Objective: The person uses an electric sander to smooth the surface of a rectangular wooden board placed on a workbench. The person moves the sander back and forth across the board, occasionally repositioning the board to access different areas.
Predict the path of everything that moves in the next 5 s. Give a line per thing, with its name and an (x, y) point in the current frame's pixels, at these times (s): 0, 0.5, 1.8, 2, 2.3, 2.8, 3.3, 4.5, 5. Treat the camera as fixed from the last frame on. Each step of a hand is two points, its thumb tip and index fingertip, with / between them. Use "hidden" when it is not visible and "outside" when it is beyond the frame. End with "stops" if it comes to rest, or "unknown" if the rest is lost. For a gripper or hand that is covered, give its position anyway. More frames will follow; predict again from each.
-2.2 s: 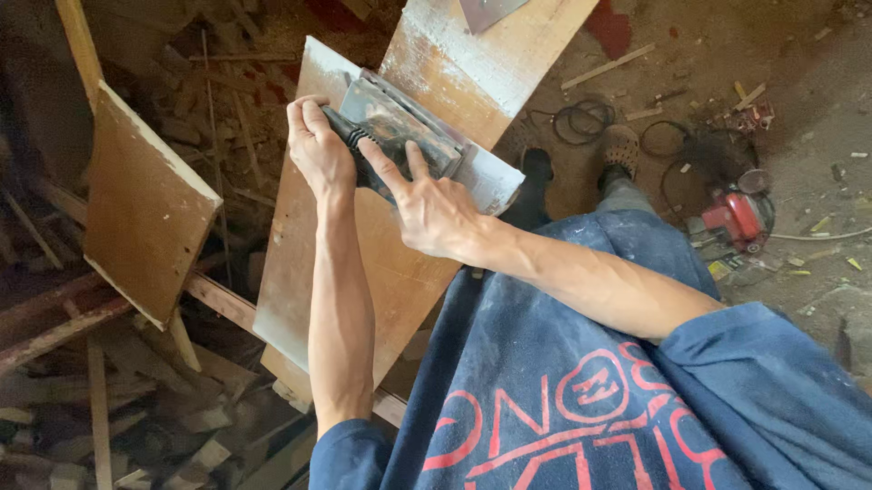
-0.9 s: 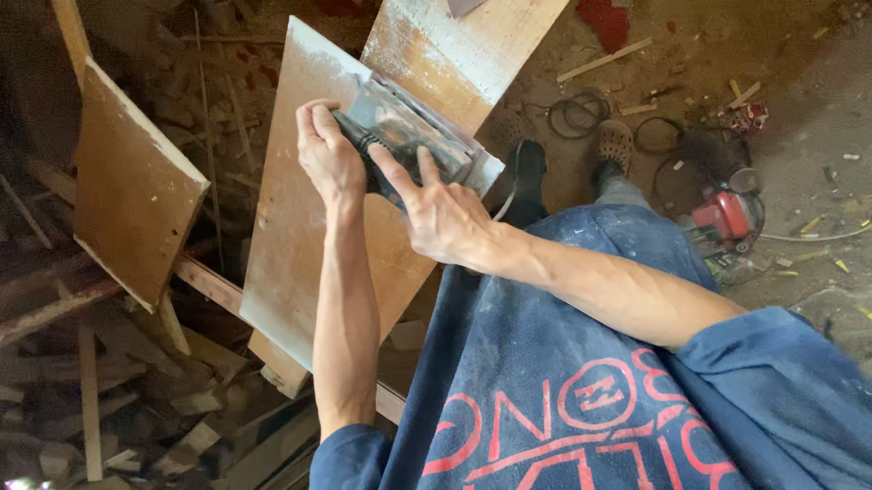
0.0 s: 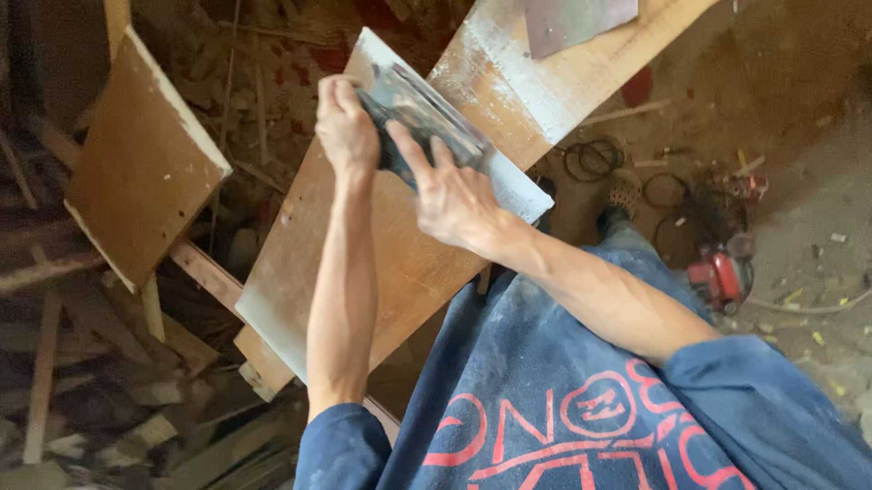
grey-green electric sander: (411, 129) (455, 184) (361, 62) (386, 100) (389, 117) (345, 50) (354, 60) (370, 38) (431, 102)
rectangular wooden board with white ends: (375, 231) (375, 231) (374, 226) (376, 226) (375, 225) (374, 221) (376, 219) (367, 239) (364, 250)
left hand: (340, 84)/(357, 85) (389, 156)/(399, 153) (439, 210)/(409, 196) (437, 210)/(406, 198) (440, 209)/(406, 198) (439, 209)/(409, 196) (444, 207)/(414, 194) (455, 192)/(425, 180) (459, 182)/(435, 170)
right hand: (426, 194)/(395, 119) (450, 244)/(437, 177) (349, 103)/(352, 34) (367, 148)/(378, 76) (371, 163)/(389, 89) (333, 84)/(337, 12) (340, 96)/(349, 25) (369, 78)/outside (444, 121)/(429, 56)

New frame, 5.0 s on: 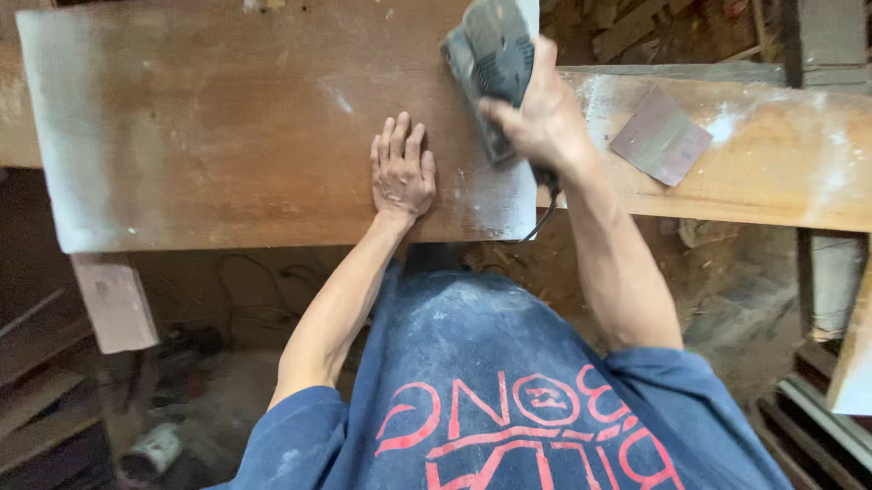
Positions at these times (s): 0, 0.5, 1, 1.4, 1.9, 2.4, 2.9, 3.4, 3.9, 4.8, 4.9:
grey-green electric sander: (495, 79) (496, 174) (537, 38) (530, 33) (517, 129) (546, 107) (506, 99) (513, 81) (521, 22) (510, 36) (504, 58)
rectangular wooden board with white ends: (286, 125) (286, 123) (278, 124) (282, 116) (312, 93) (349, 105) (353, 98) (375, 93) stops
left hand: (429, 155)/(419, 125) (429, 150)/(421, 130) (434, 151)/(422, 129) (434, 150)/(423, 127) (422, 27)/(421, 6) outside outside (523, 1)/outside outside outside outside
right hand: (489, 105)/(532, 46) (488, 209)/(541, 139) (517, 50)/outside (508, 28)/outside (478, 166)/(558, 114) (484, 143)/(573, 99) (454, 124)/(527, 71) (450, 127)/(530, 71) (455, 56)/outside (450, 91)/(524, 24) (443, 112)/(523, 45)

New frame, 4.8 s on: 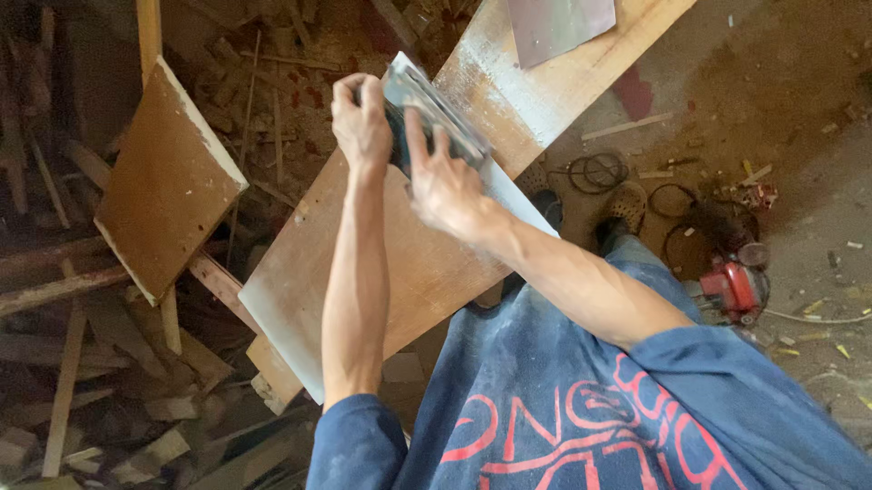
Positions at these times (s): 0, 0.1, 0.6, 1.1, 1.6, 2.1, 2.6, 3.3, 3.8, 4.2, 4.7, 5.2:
grey-green electric sander: (425, 120) (434, 136) (419, 131) (404, 99) (402, 91) (427, 132) (427, 124) (396, 71) (397, 73) (425, 113) (444, 141) (409, 81)
left hand: (371, 83)/(368, 86) (384, 99)/(379, 100) (369, 88)/(363, 87) (345, 54)/(344, 53) (344, 43)/(341, 43) (371, 93)/(370, 94) (375, 77)/(370, 77) (331, 23)/(329, 23) (332, 21)/(330, 20) (369, 75)/(367, 76) (393, 101)/(387, 102) (352, 37)/(347, 39)
right hand: (422, 192)/(420, 109) (430, 208)/(430, 122) (401, 198)/(413, 117) (385, 168)/(394, 82) (383, 160)/(392, 73) (406, 202)/(417, 120) (405, 189)/(420, 107) (378, 150)/(382, 56) (372, 139)/(384, 50) (405, 185)/(417, 100) (423, 207)/(436, 125) (394, 152)/(399, 59)

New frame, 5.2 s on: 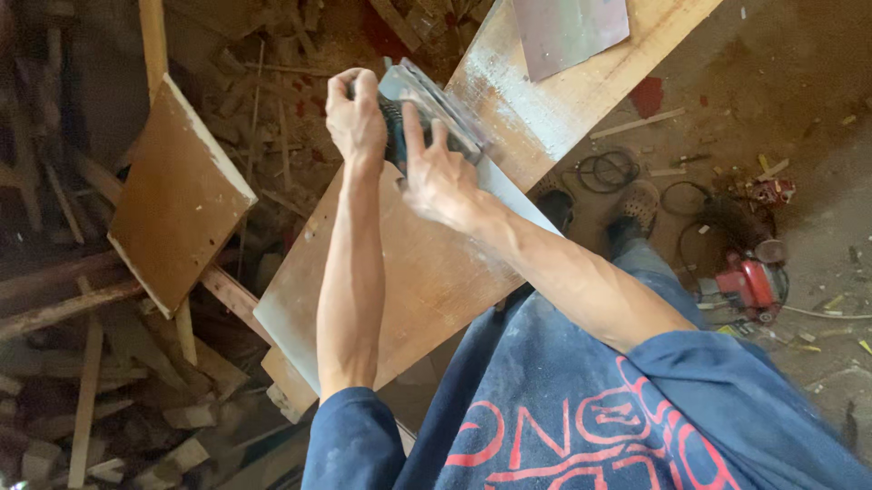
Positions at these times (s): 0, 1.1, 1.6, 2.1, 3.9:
grey-green electric sander: (422, 120) (456, 249) (405, 185) (389, 138) (364, 139)
rectangular wooden board with white ends: (398, 245) (398, 245) (370, 270) (377, 273) (375, 277)
left hand: (367, 74)/(362, 73) (426, 213)/(422, 219) (428, 242)/(396, 239) (430, 243)/(400, 241) (420, 246)/(397, 246)
right hand: (403, 190)/(414, 100) (478, 284)/(436, 224) (430, 194)/(383, 155) (413, 139)/(396, 102) (378, 140)/(355, 103)

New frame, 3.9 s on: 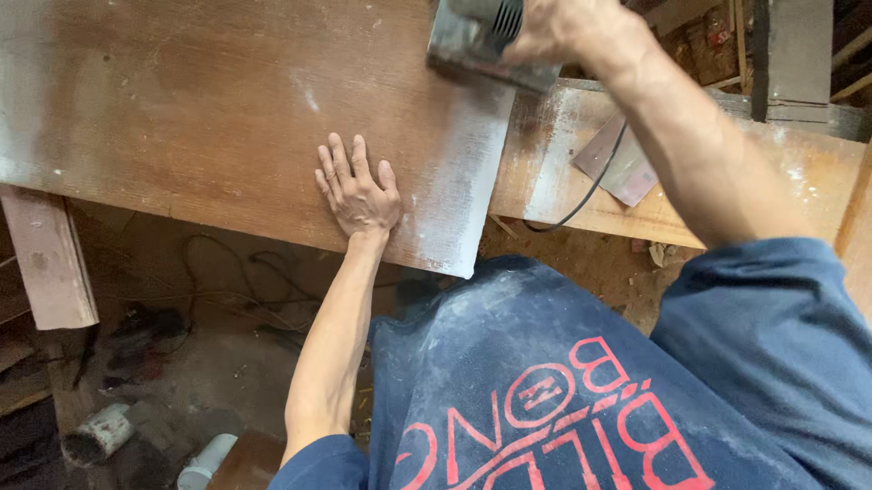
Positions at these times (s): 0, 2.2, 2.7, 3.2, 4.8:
grey-green electric sander: (488, 38) (486, 66) (491, 6) (476, 53) hidden
right hand: (502, 61)/(522, 3) (492, 95)/(481, 1) (515, 20)/outside (473, 100)/(473, 23) unknown

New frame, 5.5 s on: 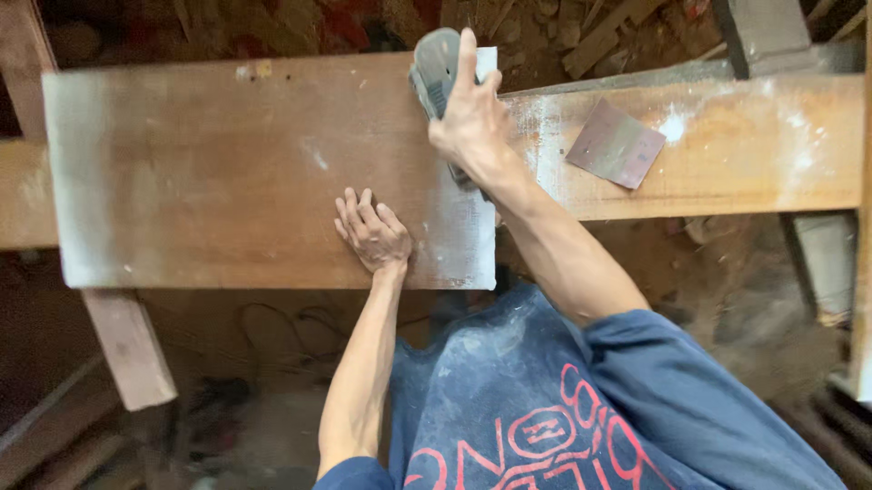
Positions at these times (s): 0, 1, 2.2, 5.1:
grey-green electric sander: (447, 98) (472, 56) (470, 49) (448, 214)
rectangular wooden board with white ends: (272, 174) (322, 172) (303, 173) hidden
right hand: (437, 115)/(476, 30) (442, 67)/outside (437, 68)/outside (472, 228)/(462, 174)

